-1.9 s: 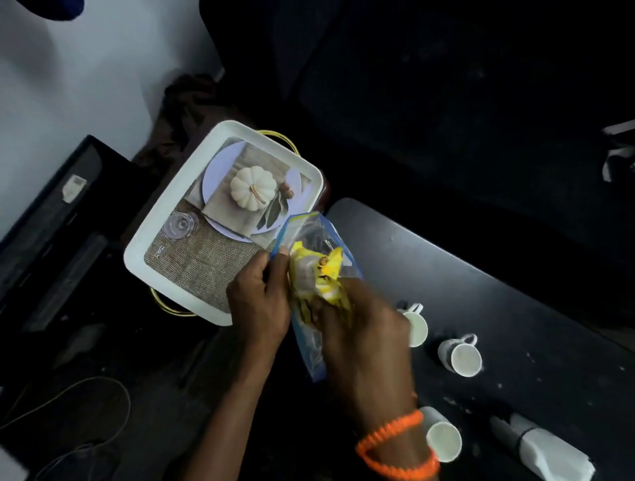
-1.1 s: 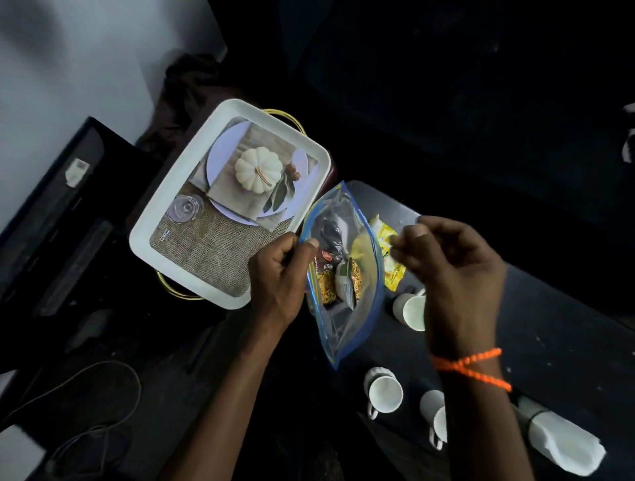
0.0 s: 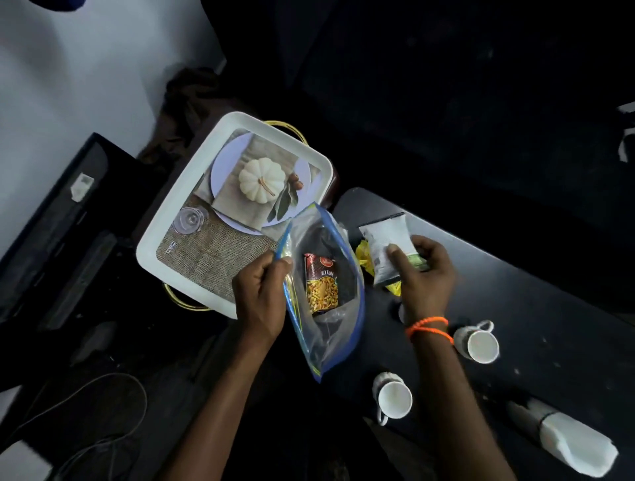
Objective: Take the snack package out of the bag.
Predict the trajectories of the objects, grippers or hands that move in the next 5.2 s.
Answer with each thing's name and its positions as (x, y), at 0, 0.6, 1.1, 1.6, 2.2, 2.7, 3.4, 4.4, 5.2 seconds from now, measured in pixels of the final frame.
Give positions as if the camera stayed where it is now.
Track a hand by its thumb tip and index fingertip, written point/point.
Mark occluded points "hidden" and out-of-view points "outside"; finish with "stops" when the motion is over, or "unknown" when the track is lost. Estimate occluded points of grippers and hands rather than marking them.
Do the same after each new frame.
clear zip bag with blue seal: (321, 292) (329, 289) (325, 292) (322, 289) (343, 312) (414, 311) (611, 306) outside outside
white and green snack packet: (390, 248) (372, 229) stops
dark red mixture snack packet: (320, 284) (316, 272) (313, 266) (396, 240) hidden hidden (356, 275) stops
left hand: (285, 258)/(278, 282) (300, 263)/(288, 289) (279, 263)/(270, 285) (280, 256)/(264, 280) (304, 266)/(297, 287) (450, 265)/(421, 274) (566, 301)/(602, 306) outside outside
right hand: (389, 252)/(404, 246) (315, 263)/(317, 263) (335, 277)/(325, 261) (439, 253)/(433, 230) (402, 273)/(405, 261) (420, 298)/(427, 301) outside outside outside

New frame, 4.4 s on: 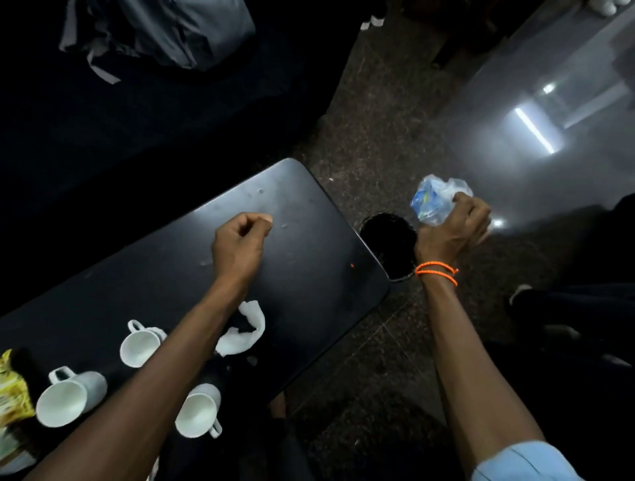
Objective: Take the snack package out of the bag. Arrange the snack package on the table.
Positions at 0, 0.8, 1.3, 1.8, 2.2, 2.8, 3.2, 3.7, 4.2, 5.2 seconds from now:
clear zip bag with blue seal: (439, 199) (398, 260) hidden hidden hidden hidden hidden hidden hidden hidden
yellow soya chunks packet: (12, 392) (12, 392) (12, 392) (12, 392) (12, 392) (12, 392) (12, 392) (12, 392) (12, 392) outside
dark red mixture snack packet: (14, 451) (14, 451) (14, 451) (9, 429) (42, 443) outside (55, 310) (158, 265) (159, 268) (156, 269)
left hand: (268, 219)/(274, 226) (355, 219)/(348, 218) (187, 232)/(189, 219) outside outside outside outside (112, 284)/(107, 267) (147, 287)/(136, 257) outside
right hand: (434, 217)/(452, 200) (421, 277)/(434, 236) (278, 243)/(303, 202) outside outside outside outside (156, 270)/(175, 244) (159, 287)/(149, 263) outside/(5, 376)

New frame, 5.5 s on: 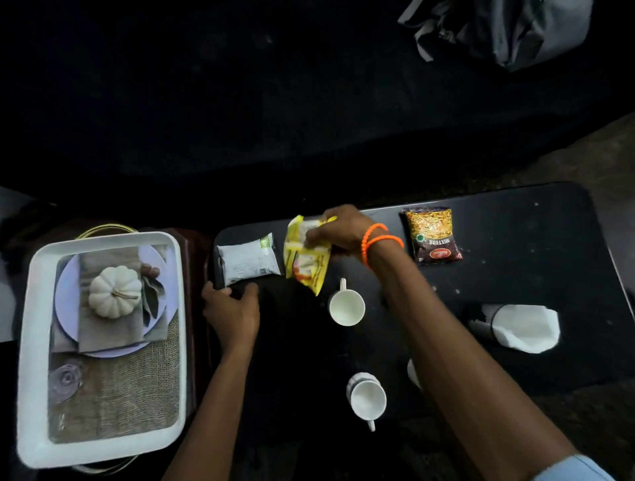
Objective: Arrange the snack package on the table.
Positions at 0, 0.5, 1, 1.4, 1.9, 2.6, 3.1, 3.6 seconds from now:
yellow soya chunks packet: (308, 254) (355, 245) (356, 239) (355, 239) (348, 242) (357, 240) stops
white and green snack packet: (248, 260) (248, 260) (248, 260) (248, 260) (248, 260) (277, 231) (283, 238) (279, 251)
left hand: (253, 285)/(210, 284) (329, 237)/(322, 223) (349, 263)/(347, 219) (348, 269)/(345, 222) (291, 235)/(282, 219) (228, 244)/(241, 245) (280, 243)/(279, 211) (274, 262)/(270, 228)
right hand: (308, 245)/(316, 235) (373, 252)/(375, 232) (377, 253)/(362, 223) (378, 252)/(362, 226) (355, 227)/(341, 205) (289, 258)/(270, 233) (287, 256)/(284, 220) (288, 267)/(275, 234)

